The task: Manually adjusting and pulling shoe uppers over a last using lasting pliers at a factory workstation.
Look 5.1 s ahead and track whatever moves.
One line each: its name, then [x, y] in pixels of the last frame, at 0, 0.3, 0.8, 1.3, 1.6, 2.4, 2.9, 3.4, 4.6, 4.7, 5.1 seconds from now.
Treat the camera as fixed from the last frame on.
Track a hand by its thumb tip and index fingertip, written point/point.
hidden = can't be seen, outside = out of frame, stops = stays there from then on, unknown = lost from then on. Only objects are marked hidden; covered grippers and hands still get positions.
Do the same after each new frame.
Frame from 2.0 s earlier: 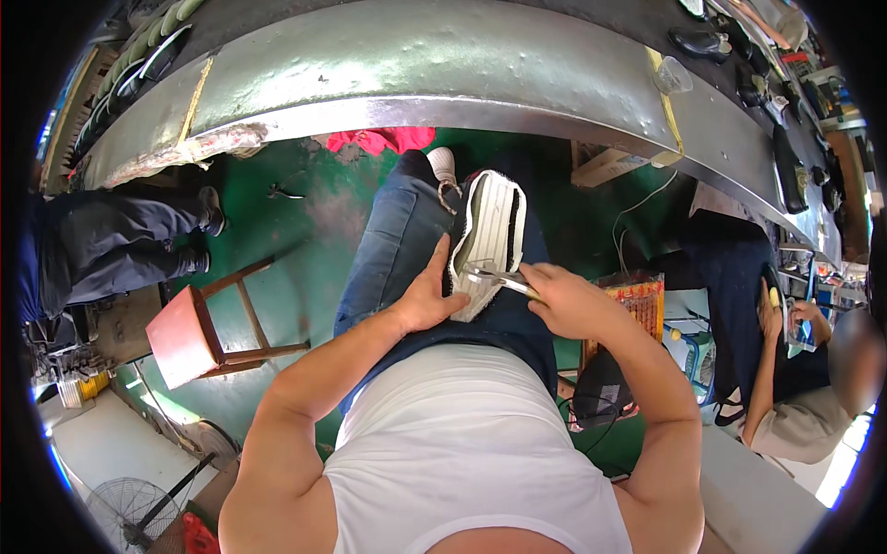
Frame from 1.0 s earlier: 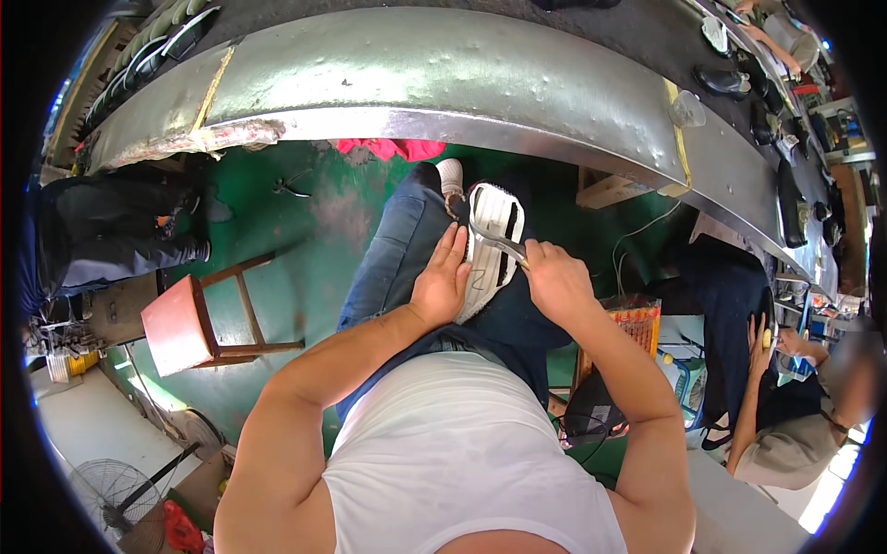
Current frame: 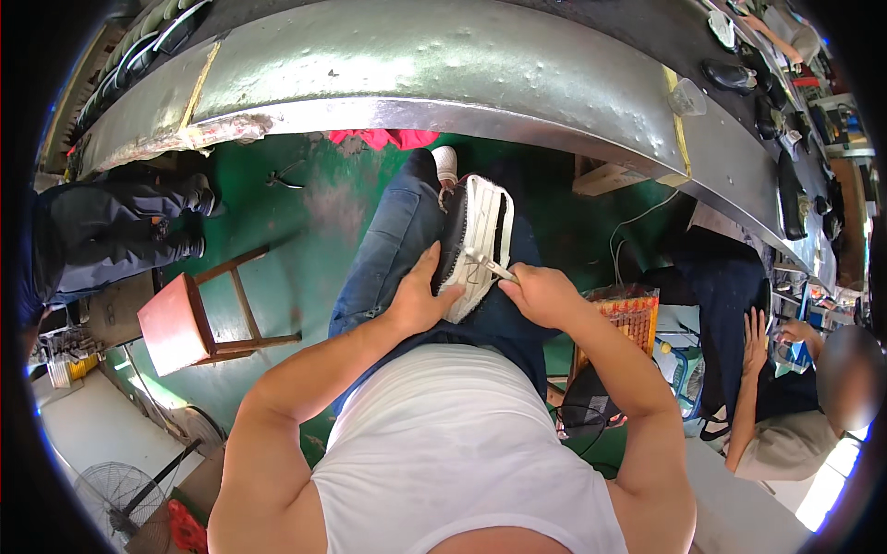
metal lasting pliers: [496, 269] [551, 267] [521, 274] [499, 263] [483, 277] [499, 264] [522, 248] [488, 237] [488, 334] [496, 338] [505, 219]
black shoe on last, white underside: [474, 247] [478, 220] [472, 258] [474, 259] [469, 254] [471, 256] [475, 256] [475, 255] [479, 258] [480, 262] [468, 257]
left hand: [457, 285]/[433, 238] [432, 263]/[440, 194] [461, 279]/[453, 253] [439, 236]/[454, 224] [456, 234]/[459, 214] [464, 251]/[453, 209] [466, 247]/[479, 219] [472, 249]/[446, 210] [465, 294]/[443, 240] [464, 309]/[443, 245] [457, 294]/[441, 236]
right hand: [503, 285]/[517, 281] [544, 285]/[534, 280] [523, 310]/[521, 287] [523, 293]/[535, 287] [484, 296]/[493, 292] [496, 273]/[490, 287] [520, 265]/[511, 285] [499, 258]/[511, 261] [509, 355]/[521, 346] [519, 358]/[527, 363] [516, 245]/[522, 260]

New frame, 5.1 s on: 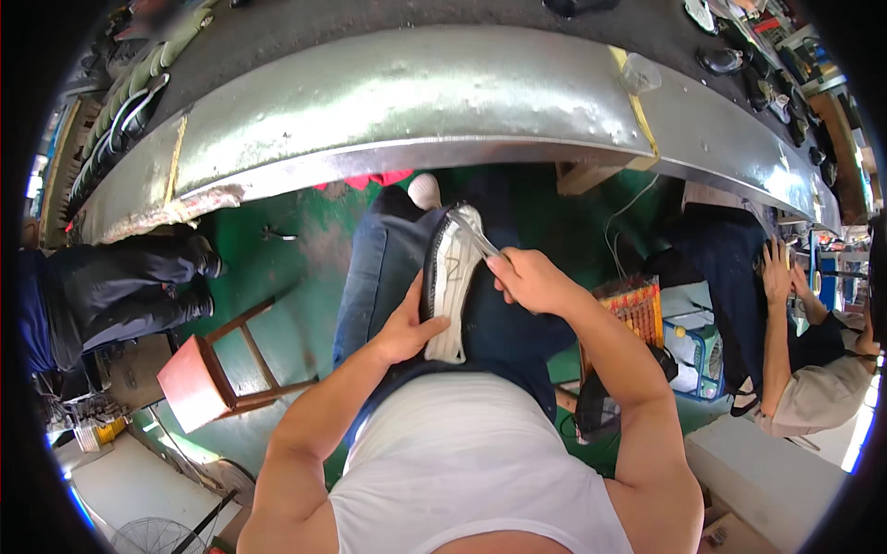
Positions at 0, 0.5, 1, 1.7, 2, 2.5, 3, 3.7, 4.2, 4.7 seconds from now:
metal lasting pliers: [480, 240] [569, 86] [574, 106] [570, 108] [564, 95] [568, 132] [528, 262] [451, 258] [460, 232] [482, 238]
black shoe on last, white underside: [452, 283] [391, 0] outside outside outside outside outside outside outside hidden
black shoe on last, white underside: hidden outside outside outside [243, 44] [475, 285] [454, 267] [421, 275] [426, 273] [440, 269]
left hand: [447, 321]/[424, 266] [373, 11]/outside outside outside [229, 114]/[259, 91] [452, 337]/[433, 266] [464, 221]/[451, 176] [404, 235]/[407, 204] [416, 230]/[415, 203] [417, 282]/[421, 245]
right hand: [493, 264]/[504, 276] [577, 110]/[598, 86] [583, 126]/[602, 101] [581, 127]/[601, 100] [578, 116]/[597, 94] [576, 164]/[586, 150] [527, 302]/[527, 290] [462, 279]/[467, 265] [468, 272]/[474, 273] [460, 276]/[479, 262]

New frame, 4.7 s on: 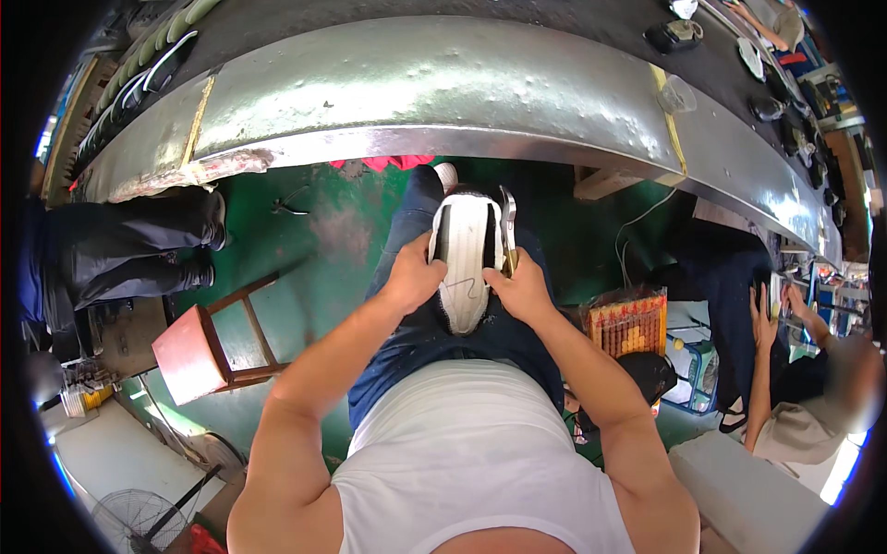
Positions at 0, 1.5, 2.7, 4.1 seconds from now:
metal lasting pliers: [509, 233] [480, 292] [494, 249] [503, 272]
black shoe on last, white underside: [466, 259] [479, 258] [478, 263] [477, 275]
left hand: [441, 270]/[446, 233] [433, 245]/[450, 245] [451, 279]/[435, 256] [449, 242]/[454, 239]
right hand: [485, 268]/[503, 256] [501, 318]/[504, 301] [500, 273]/[513, 274] [520, 298]/[534, 296]

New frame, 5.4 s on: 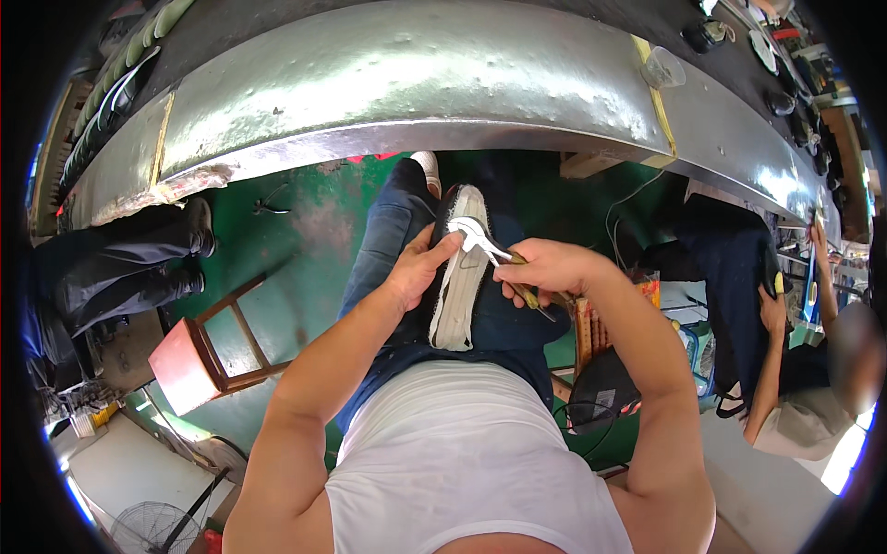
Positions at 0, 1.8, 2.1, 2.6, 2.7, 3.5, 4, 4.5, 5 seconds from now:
metal lasting pliers: [496, 255] [477, 293] [496, 308] [501, 329] [501, 331] [494, 253] [525, 263] [520, 242] [558, 172]
black shoe on last, white underside: [459, 269] [456, 266] [461, 274] [466, 266] [459, 268] [456, 268] [442, 266] [446, 264] [360, 250]
left hand: [460, 233]/[458, 225] [462, 234]/[451, 226] [466, 282]/[444, 231] [463, 290]/[421, 237] [455, 316]/[416, 260] [450, 281]/[414, 237] [474, 253]/[467, 219] [476, 252]/[453, 225] [400, 217]/[380, 200]
right hand: [497, 275]/[506, 288] [492, 311]/[505, 297] [506, 324]/[518, 314] [509, 350]/[514, 358] [508, 350]/[514, 357] [500, 271]/[507, 287] [530, 262]/[513, 276] [521, 265]/[513, 273] [561, 200]/[581, 181]

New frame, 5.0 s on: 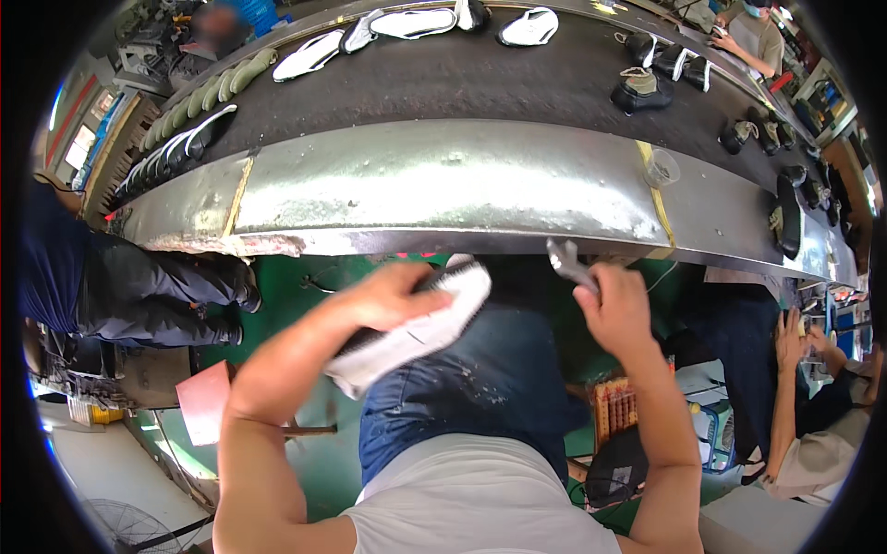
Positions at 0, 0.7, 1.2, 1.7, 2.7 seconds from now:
metal lasting pliers: [574, 269] [596, 202] [618, 230] [606, 228] [561, 208]
black shoe on last, white underside: [412, 325] [390, 79] stops
black shoe on last, white underside: [308, 57] [308, 57] [308, 57] [319, 65] [470, 368]
left hand: [448, 300]/[431, 288] [438, 66]/[413, 58] [277, 72]/[274, 92] [301, 74]/[297, 84] [460, 396]/[459, 336]
right hand: [576, 291]/[593, 275] [600, 217]/[617, 198] [613, 236]/[635, 221] [604, 235]/[623, 220] [567, 240]/[589, 205]

